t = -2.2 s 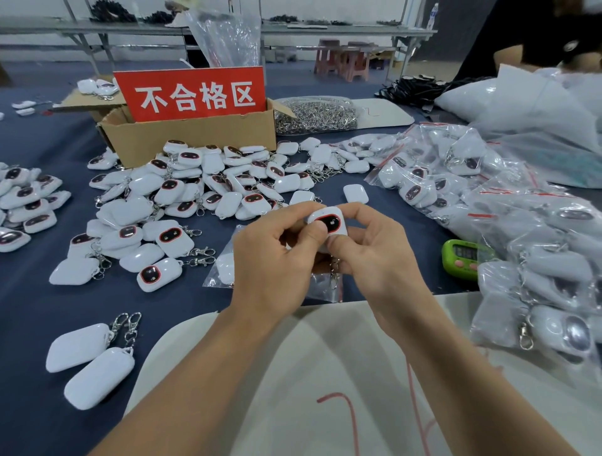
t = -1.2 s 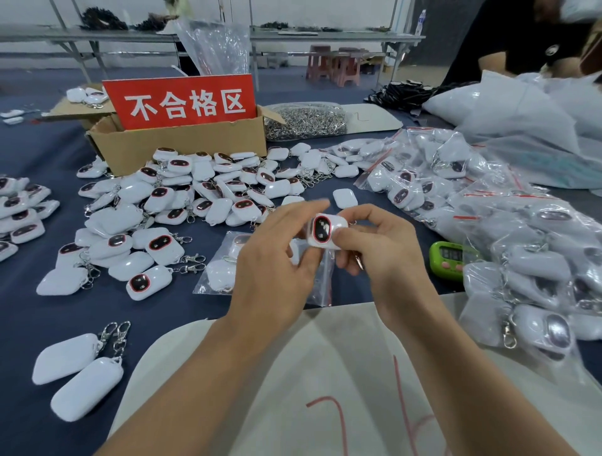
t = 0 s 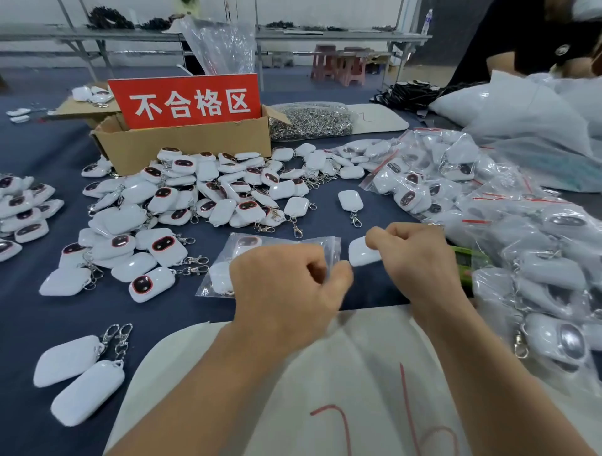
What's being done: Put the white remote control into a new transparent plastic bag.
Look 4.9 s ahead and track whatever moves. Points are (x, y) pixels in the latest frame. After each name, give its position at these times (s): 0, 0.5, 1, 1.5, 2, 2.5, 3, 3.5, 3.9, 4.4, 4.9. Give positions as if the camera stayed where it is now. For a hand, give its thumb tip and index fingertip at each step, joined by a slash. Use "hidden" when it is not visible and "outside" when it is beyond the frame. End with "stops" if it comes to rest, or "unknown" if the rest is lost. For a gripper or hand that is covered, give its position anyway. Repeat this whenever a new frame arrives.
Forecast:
white remote keychain: (367, 250) (310, 257) (296, 269) (296, 269) (296, 269) (296, 269) (296, 269) (296, 269) (296, 269) (296, 269) hidden
white remote keychain: (350, 200) (350, 200) (350, 200) (350, 200) (347, 218) (378, 229) (369, 232) (367, 235) (365, 235) (364, 232) (330, 235)
left hand: (340, 260)/(312, 283) (263, 212)/(273, 234) (198, 210)/(219, 220) (196, 212)/(218, 216) (205, 212)/(228, 209) (223, 214)/(244, 221) (192, 233)/(214, 217) (209, 253)/(236, 231) (237, 263)/(257, 236) (276, 260)/(294, 249) (313, 234)/(325, 224)
right hand: (370, 237)/(395, 258) (328, 252)/(323, 261) (320, 246)/(331, 278) (352, 222)/(346, 194) (347, 225)/(342, 207) (395, 221)/(377, 230) (385, 223)/(366, 232) (381, 226)/(364, 233) (378, 227)/(366, 233) (377, 224)/(356, 231) (334, 239)/(318, 231)

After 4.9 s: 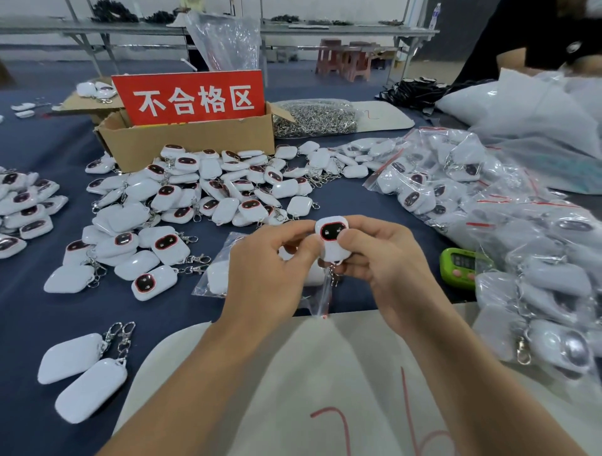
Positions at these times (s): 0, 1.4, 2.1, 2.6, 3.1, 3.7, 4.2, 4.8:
white remote keychain: (333, 238) (329, 243) (327, 242) (331, 233) (328, 238) (363, 246) (311, 255) hidden
clear zip bag of remotes: (266, 272) (266, 272) (266, 272) (266, 272) (266, 272) (268, 271) (265, 266) (194, 194)
left hand: (317, 235)/(328, 226) (328, 232)/(327, 240) (317, 246)/(318, 233) (327, 235)/(327, 249) (306, 230)/(302, 263) (339, 269)/(325, 259) (296, 234)/(305, 224) (147, 134)/(147, 113)
right hand: (338, 240)/(321, 233) (331, 260)/(317, 237) (337, 243)/(336, 215) (347, 214)/(332, 243) (340, 225)/(343, 265) (364, 228)/(369, 244) (346, 246)/(335, 240) (333, 261)/(319, 264)

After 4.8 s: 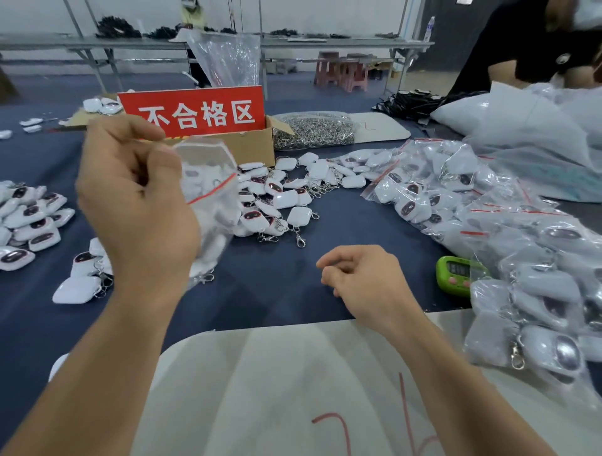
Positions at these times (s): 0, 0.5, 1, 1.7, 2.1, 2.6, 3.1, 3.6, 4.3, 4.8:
white remote keychain: (299, 216) (299, 216) (315, 230) (339, 272) (348, 279) (328, 257) (324, 257) (318, 255) (323, 256) (327, 246)
clear zip bag of remotes: (199, 207) (228, 268) stops
left hand: (156, 152)/(157, 134) (291, 266)/(298, 260) (298, 270)/(302, 268) (325, 292)/(340, 292) (317, 273)/(328, 268) (319, 247)/(330, 228) (317, 246)/(331, 229) (318, 247)/(328, 237) (320, 246)/(325, 236) (326, 242)/(321, 241)
right hand: (332, 269)/(319, 272) (330, 246)/(314, 214) (311, 235)/(308, 223) (351, 269)/(329, 263) (347, 295)/(331, 268) (335, 248)/(311, 249) (332, 257)/(313, 252) (316, 270)/(314, 252) (332, 267)/(318, 250) (332, 253)/(332, 243)

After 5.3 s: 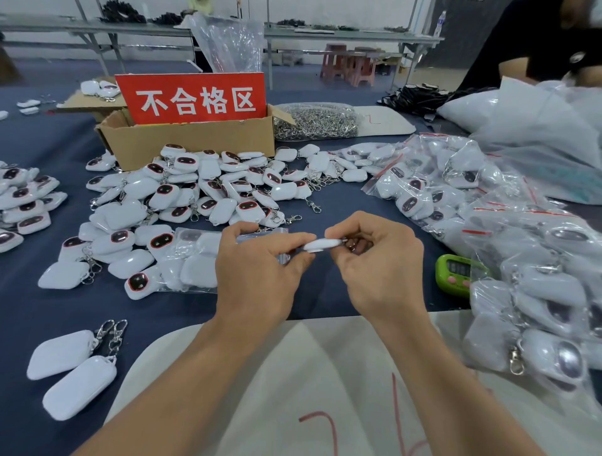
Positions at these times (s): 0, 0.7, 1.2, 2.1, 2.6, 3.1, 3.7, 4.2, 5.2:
white remote keychain: (323, 244) (316, 237) (331, 245) (295, 290) (295, 293) (297, 296) (297, 296) (300, 296) hidden
white remote keychain: (273, 219) (273, 219) (273, 219) (273, 219) (273, 219) (273, 219) (273, 219) (273, 219) (284, 212)
clear zip bag of remotes: (219, 260) (219, 260) (220, 260) (261, 276) (264, 279) (262, 279) (263, 279) (269, 279) (226, 265)
left hand: (307, 250)/(313, 233) (315, 232)/(314, 250) (282, 255)/(279, 259) (210, 233)/(225, 210) (246, 237)/(243, 229) (237, 250)/(255, 229) (243, 258)/(269, 231) (305, 285)/(316, 254) (276, 263)/(281, 254)
right hand: (336, 246)/(325, 239) (328, 242)/(322, 245) (340, 239)/(342, 251) (305, 296)/(319, 305) (315, 270)/(325, 271) (336, 262)/(340, 270) (338, 262)/(338, 269) (337, 255)/(342, 262) (274, 220)/(274, 214)

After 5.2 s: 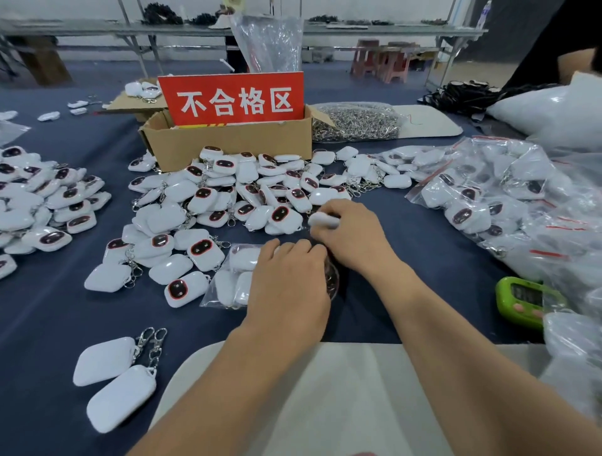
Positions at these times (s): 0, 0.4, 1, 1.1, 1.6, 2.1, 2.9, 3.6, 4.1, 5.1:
white remote keychain: (325, 221) (393, 236) (370, 252) (381, 256) (390, 264) (385, 266) (387, 263) (380, 269) stops
left hand: (316, 276)/(321, 266) (349, 276)/(319, 242) (376, 259)/(375, 275) (375, 261)/(382, 238) (366, 260)/(372, 225) (363, 248)/(375, 234) (362, 245)/(367, 242) (361, 270)/(365, 260) (386, 269)/(392, 247) (339, 265)/(337, 226)
right hand: (312, 228)/(313, 221) (393, 224)/(385, 229) (383, 278)/(371, 239) (391, 256)/(392, 233) (386, 258)/(372, 256) (384, 261)/(367, 255) (374, 273)/(371, 250) (385, 270)/(380, 257) (398, 244)/(377, 261) (393, 250)/(387, 272)

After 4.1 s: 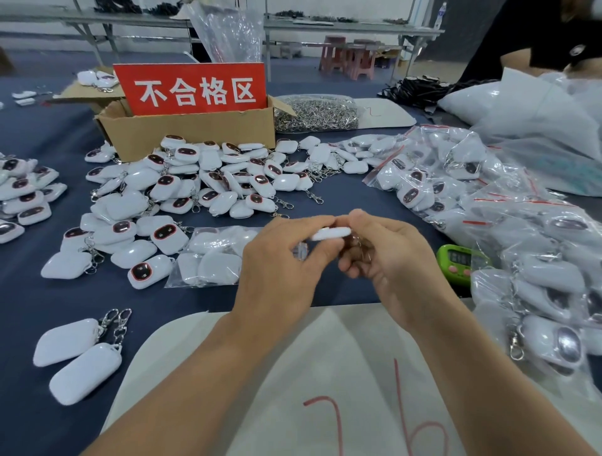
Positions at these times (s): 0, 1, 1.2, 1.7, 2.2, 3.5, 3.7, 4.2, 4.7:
white remote keychain: hidden hidden hidden hidden hidden (329, 238) (330, 242) (331, 239) (315, 232)
clear zip bag of remotes: (230, 258) (234, 257) (236, 256) (243, 255) (243, 257) (224, 253) stops
left hand: (336, 238)/(341, 219) (298, 240)/(295, 206) (301, 238)/(296, 186) (300, 236)/(309, 190) (313, 258)/(329, 217) (329, 244)/(331, 230) (328, 245)/(330, 224) (316, 244)/(328, 215) (299, 224)/(313, 207)
right hand: (348, 217)/(330, 233) (345, 223)/(340, 244) (328, 236)/(323, 251) (314, 254)/(300, 268) (336, 240)/(311, 230) (344, 228)/(323, 229) (343, 231)/(319, 228) (317, 236)/(320, 228) (324, 234)/(308, 226)

